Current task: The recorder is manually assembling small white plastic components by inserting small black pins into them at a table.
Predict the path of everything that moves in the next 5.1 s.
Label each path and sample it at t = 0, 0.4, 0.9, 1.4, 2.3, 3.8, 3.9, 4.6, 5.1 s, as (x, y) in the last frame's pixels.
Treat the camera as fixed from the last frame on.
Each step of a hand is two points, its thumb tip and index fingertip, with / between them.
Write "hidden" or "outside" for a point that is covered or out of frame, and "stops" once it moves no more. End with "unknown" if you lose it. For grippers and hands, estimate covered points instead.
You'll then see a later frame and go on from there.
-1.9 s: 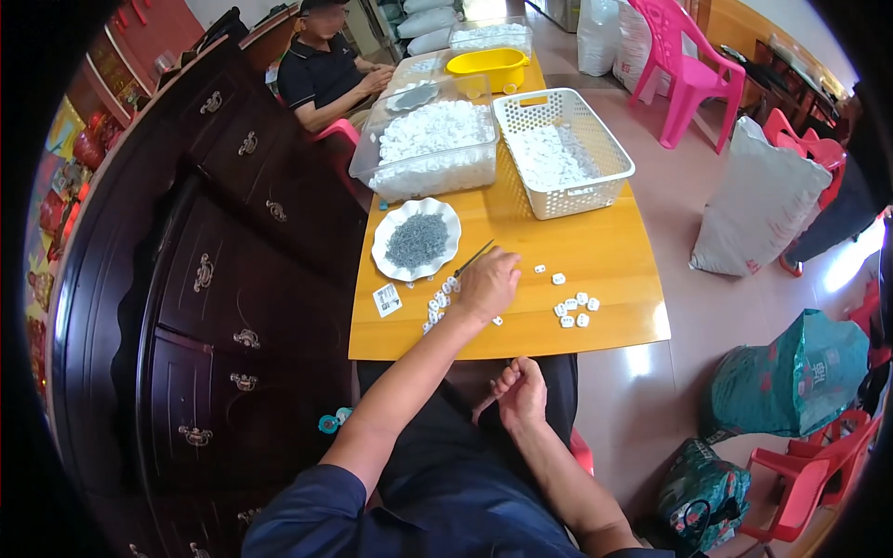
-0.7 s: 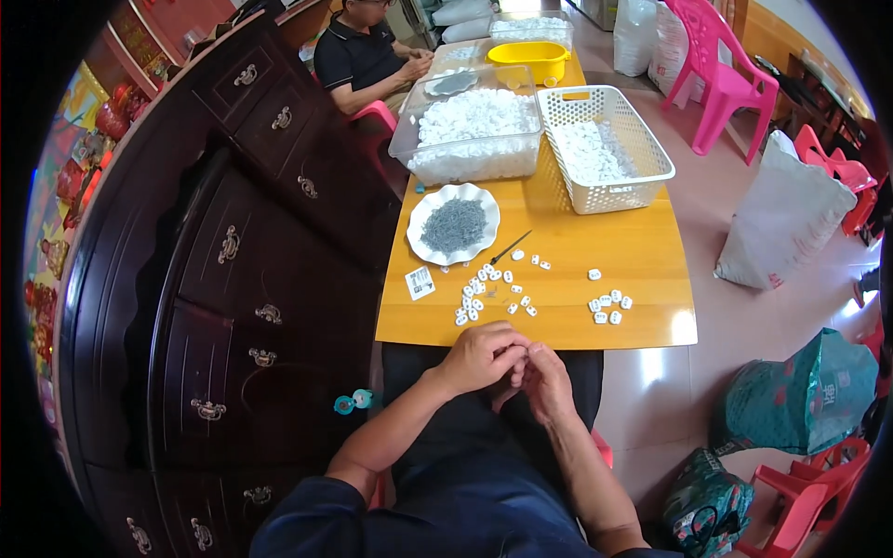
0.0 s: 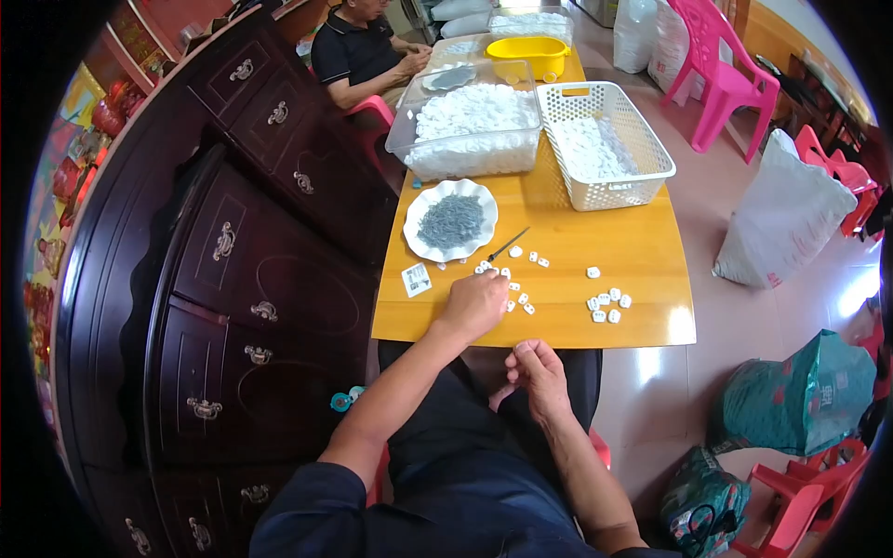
small white plastic insert: hidden hidden hidden hidden (523, 349) (503, 350) (517, 350) stops
left hand: (505, 291)/(500, 293) (508, 317)/(502, 312) (506, 352)/(499, 346) (512, 352)/(510, 347) (512, 349)/(508, 345) (495, 349)/(494, 346) (507, 349)/(505, 345) (504, 352)/(497, 350) (499, 344)/(494, 343)

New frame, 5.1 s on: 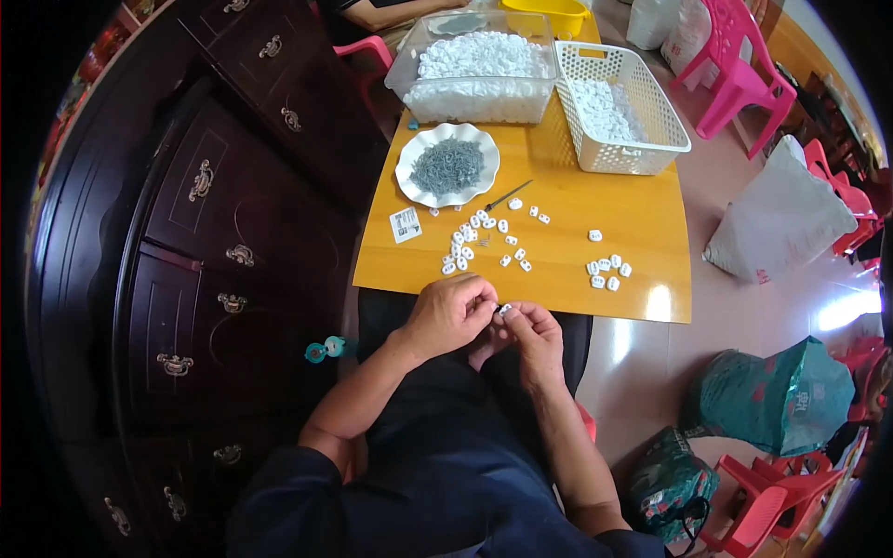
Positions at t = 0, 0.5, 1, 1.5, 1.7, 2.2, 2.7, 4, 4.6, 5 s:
small white plastic insert: (505, 308) (503, 312) (504, 312) (509, 310) (511, 309) (510, 312) (514, 306) (519, 305) (540, 301) (542, 299)
white two-hole plastic shell: (462, 264) (462, 264) (462, 264) (462, 264) (462, 264) (462, 264) (462, 264) hidden hidden (530, 351)
left hand: (492, 303)/(487, 302) (494, 308)/(489, 306) (497, 310)/(492, 309) (499, 308)/(496, 310) (501, 305)/(498, 307) (501, 307)/(498, 309) (456, 280)/(455, 266) (485, 302)/(483, 293) (541, 356)/(538, 351) (536, 358)/(537, 346)
right hand: (510, 311)/(505, 307) (509, 315)/(504, 310) (508, 315)/(505, 312) (513, 313)/(510, 310) (513, 312)/(511, 309) (513, 314)/(510, 311) (519, 309)/(515, 307) (523, 307)/(519, 305) (544, 303)/(541, 300) (547, 301)/(544, 300)

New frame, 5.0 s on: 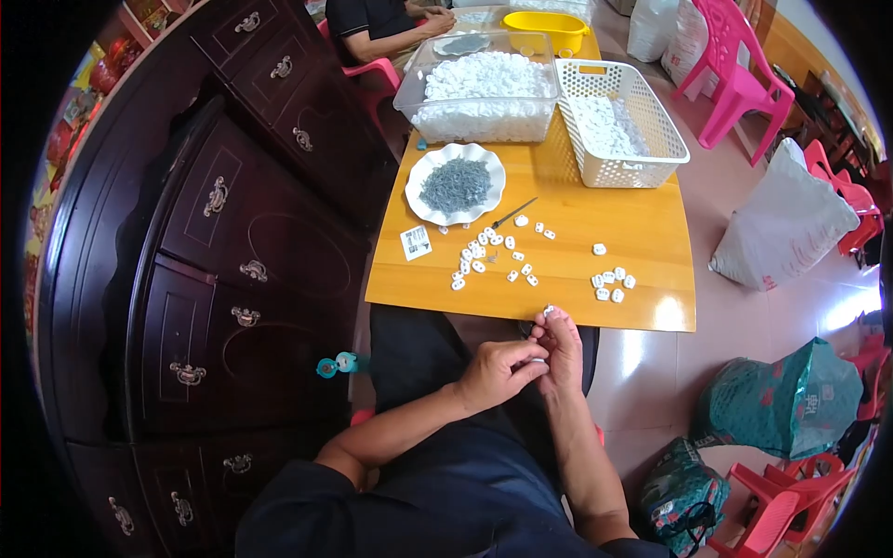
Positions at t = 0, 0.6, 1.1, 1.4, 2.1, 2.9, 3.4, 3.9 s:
small white plastic insert: (548, 310) (535, 313) (516, 321) (511, 323) (506, 326) hidden hidden hidden
white two-hole plastic shell: (537, 360) (532, 368) (499, 314) (501, 319) (502, 322) (503, 324) (502, 325) (513, 320)
left hand: (543, 368)/(544, 356) (531, 376)/(538, 363) (500, 325)/(500, 306) (501, 329)/(503, 310) (502, 331)/(507, 314) (499, 331)/(505, 317) (499, 332)/(506, 320) (513, 333)/(518, 305)
right hand: (553, 312)/(550, 311) (542, 314)/(538, 312) (522, 323)/(517, 320) (517, 326)/(512, 323) (512, 327)/(504, 325) (513, 325)/(507, 327) (510, 325)/(503, 327) (521, 321)/(513, 322)

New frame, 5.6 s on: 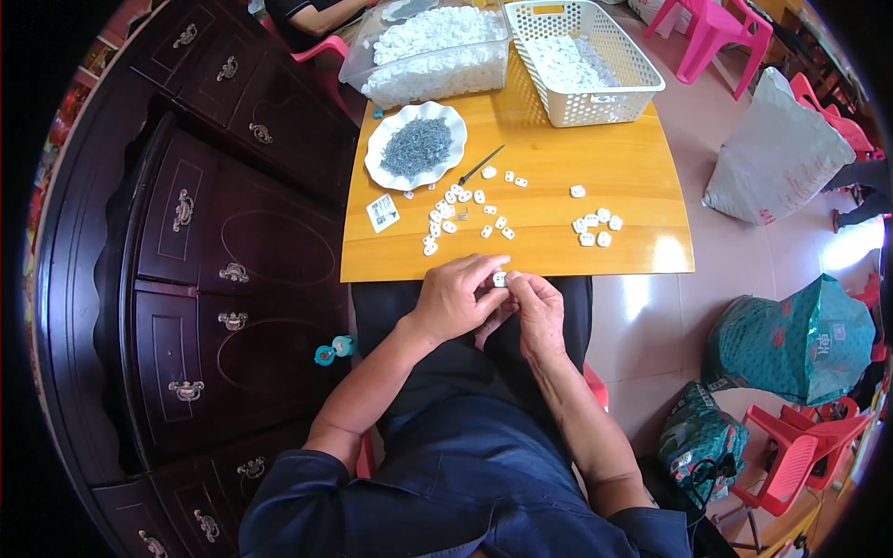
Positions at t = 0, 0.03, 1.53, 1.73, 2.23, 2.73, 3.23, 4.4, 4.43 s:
white two-hole plastic shell: (500, 279) (500, 279) (573, 242) stops
left hand: (502, 286)/(503, 271) (502, 286)/(503, 271) (507, 230)/(509, 217) (458, 222)/(456, 217) (466, 222)/(463, 220) (488, 254)/(485, 250) (494, 290)/(491, 285) (447, 271)/(441, 272) (445, 270)/(439, 271)
right hand: (513, 274)/(501, 280) (513, 273)/(502, 279) (545, 268)/(531, 281) (540, 268)/(526, 280) (535, 268)/(521, 281) (515, 272)/(499, 284) (503, 278)/(489, 292) (495, 229)/(503, 220) (495, 228)/(503, 219)

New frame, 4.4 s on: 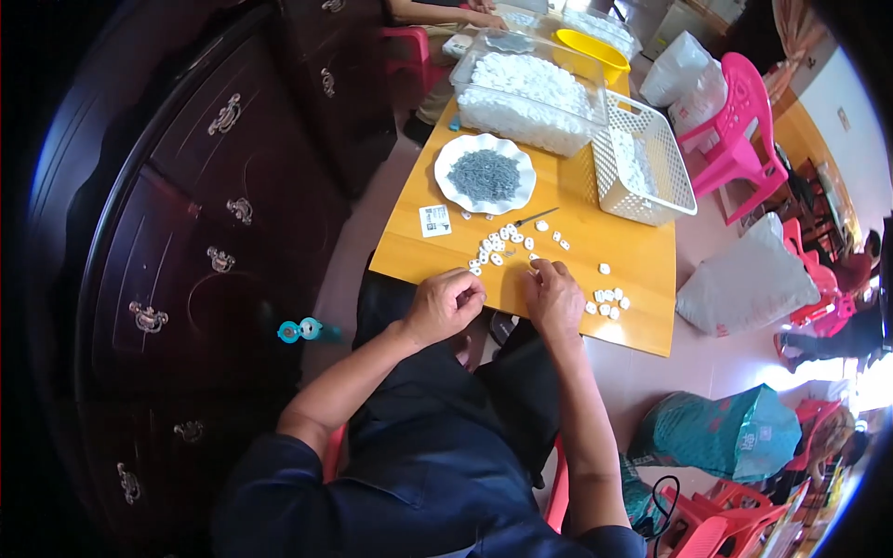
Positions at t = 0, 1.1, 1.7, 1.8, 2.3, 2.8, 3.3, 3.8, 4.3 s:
small white plastic insert: (533, 271) (495, 315) stops
left hand: (480, 295)/(474, 295) (489, 307)/(483, 305) (489, 311)/(484, 309) (488, 310)/(484, 308) (487, 309)/(481, 308) (486, 310)/(482, 310) (488, 313)/(483, 313) (489, 313)/(485, 313) (477, 297)/(477, 284)
right hand: (528, 273)/(535, 268) (500, 316)/(502, 313) (500, 319)/(503, 314) unknown

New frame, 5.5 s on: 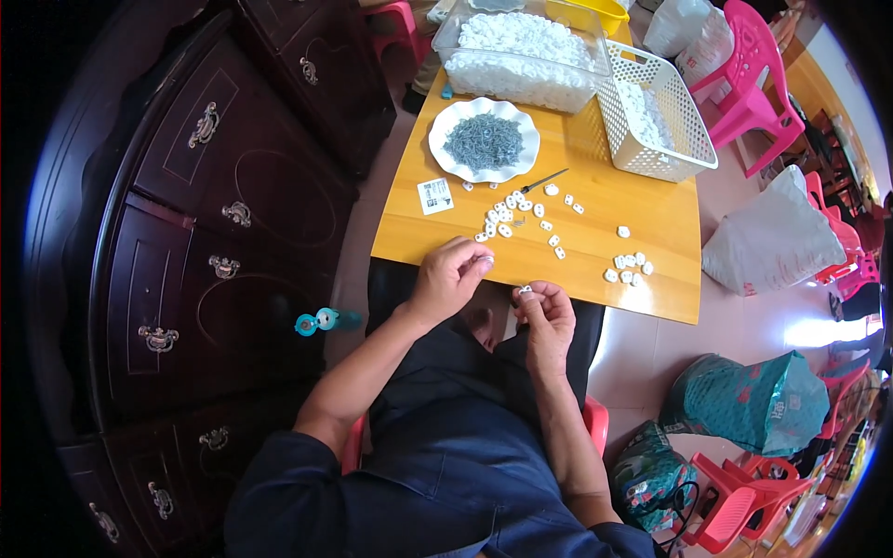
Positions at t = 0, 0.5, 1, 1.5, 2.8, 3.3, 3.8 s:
small white plastic insert: (525, 290) (529, 289) (535, 282) (550, 280) (518, 289) (514, 290) (512, 292)
white two-hole plastic shell: (487, 259) (494, 270) (505, 285) (536, 337) (503, 276) (505, 282) (507, 286)
left hand: (487, 263)/(488, 255) (491, 280)/(500, 263) (506, 290)/(515, 283) (534, 341)/(539, 331) (500, 284)/(505, 266) (503, 291)/(510, 273) (500, 295)/(510, 278)
right hand: (527, 292)/(531, 286) (532, 290)/(535, 285) (538, 286)/(540, 280) (551, 284)/(553, 279) (521, 291)/(524, 283) (519, 294)/(523, 285) (516, 295)/(517, 288)

